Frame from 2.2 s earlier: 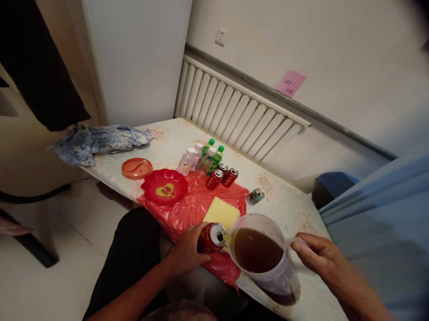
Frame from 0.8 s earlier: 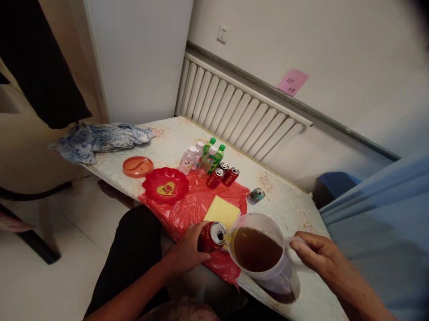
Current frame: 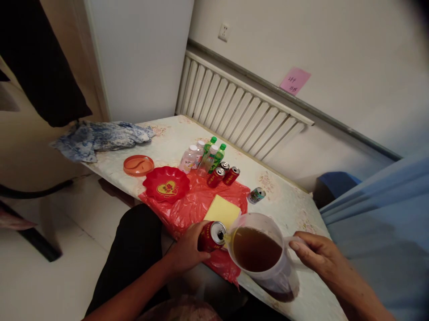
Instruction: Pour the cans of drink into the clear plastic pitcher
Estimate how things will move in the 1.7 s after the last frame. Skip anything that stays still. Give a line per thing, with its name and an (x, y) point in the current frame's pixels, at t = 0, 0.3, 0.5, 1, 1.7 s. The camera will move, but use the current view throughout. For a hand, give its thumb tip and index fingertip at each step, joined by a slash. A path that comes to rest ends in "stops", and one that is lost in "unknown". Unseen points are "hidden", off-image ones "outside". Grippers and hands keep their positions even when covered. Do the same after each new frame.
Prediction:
clear plastic pitcher: (262, 257) (255, 254) (249, 242) (222, 187) (211, 184)
red drink can: (211, 236) (209, 236) (205, 234) (193, 235) (194, 233)
left hand: (206, 254)/(212, 223) (204, 253)/(208, 221) (199, 252)/(204, 220) (186, 254)/(193, 222) (187, 254)/(195, 220)
right hand: (287, 241)/(305, 259) (282, 238)/(297, 256) (277, 225)/(287, 243) (245, 187)/(247, 198) (230, 185)/(227, 195)

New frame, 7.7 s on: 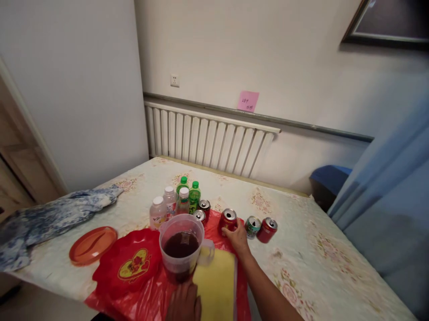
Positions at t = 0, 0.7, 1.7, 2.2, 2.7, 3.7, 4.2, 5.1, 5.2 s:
clear plastic pitcher: (182, 249) (182, 249) (182, 249) (178, 251) (188, 246) outside outside outside outside
red drink can: (228, 222) outside outside outside outside outside outside outside outside
right hand: (223, 228)/(229, 216) outside/(230, 311) (210, 247)/(207, 257) (195, 241)/(201, 258) (210, 238)/(216, 259) outside outside outside outside

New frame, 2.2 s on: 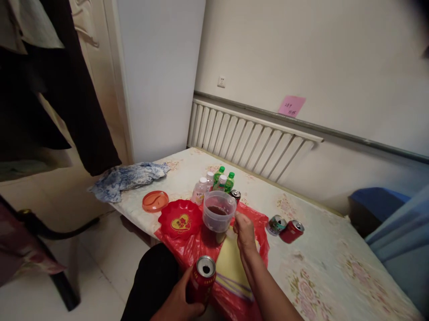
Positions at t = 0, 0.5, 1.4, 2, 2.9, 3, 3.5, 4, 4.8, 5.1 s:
clear plastic pitcher: (218, 218) (230, 214) (284, 303) (284, 311) (284, 317) (284, 318) (284, 320) (283, 320) stops
red drink can: (202, 281) (199, 280) (219, 278) (222, 280) (225, 285) (224, 285) (226, 287) stops
left hand: (198, 309)/(203, 264) (197, 306)/(200, 263) (217, 304)/(215, 261) (221, 305)/(220, 264) (220, 314)/(220, 269) (220, 314)/(221, 269) (219, 316)/(221, 271) stops
right hand: (236, 212)/(239, 225) (253, 209)/(256, 225) (317, 286)/(340, 311) (314, 298)/outside (308, 302)/outside (308, 302)/outside (308, 304)/outside (306, 304)/outside (304, 304)/outside (303, 305)/outside

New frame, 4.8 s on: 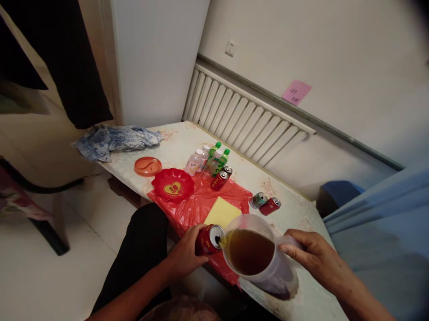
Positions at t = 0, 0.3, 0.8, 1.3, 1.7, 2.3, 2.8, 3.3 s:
clear plastic pitcher: (257, 256) (256, 256) (255, 256) (249, 252) (240, 221) (215, 183) stops
red drink can: (210, 240) (210, 240) (209, 240) (206, 238) (200, 238) (194, 236) (197, 230) (218, 233)
left hand: (203, 257)/(208, 227) (203, 257)/(208, 227) (202, 257)/(207, 227) (199, 256)/(205, 226) (194, 255)/(197, 225) (188, 254)/(192, 224) (191, 247)/(194, 218) (217, 248)/(214, 222)
right hand: (277, 243)/(294, 259) (276, 244)/(293, 258) (275, 243)/(290, 257) (271, 241)/(284, 253) (268, 207)/(275, 222) (236, 182)/(236, 190) (235, 185)/(231, 190) (218, 250)/(220, 221)

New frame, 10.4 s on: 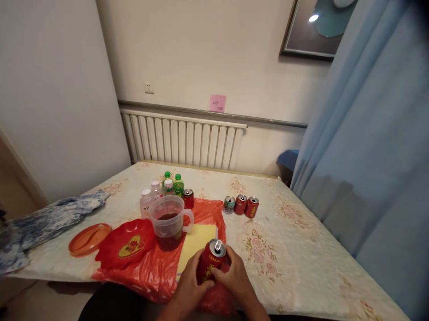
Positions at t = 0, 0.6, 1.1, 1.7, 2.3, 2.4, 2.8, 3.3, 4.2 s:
red drink can: (212, 261) (211, 268) (210, 272) (210, 273) (210, 275) (210, 275) (210, 276) (210, 276) (184, 284)
left hand: (207, 281)/(204, 249) (212, 284)/(208, 256) (212, 289)/(207, 258) (214, 293)/(208, 258) (212, 294)/(207, 257) (211, 294)/(207, 257) (212, 300)/(207, 257) (213, 299)/(208, 259) (184, 310)/(182, 266)
right hand: (216, 270)/(217, 245) (215, 282)/(214, 251) (210, 288)/(212, 252) (210, 290)/(211, 252) (212, 294)/(210, 253) (211, 294)/(209, 254) (211, 296)/(210, 255) (212, 297)/(210, 256) (190, 211)/(187, 216)

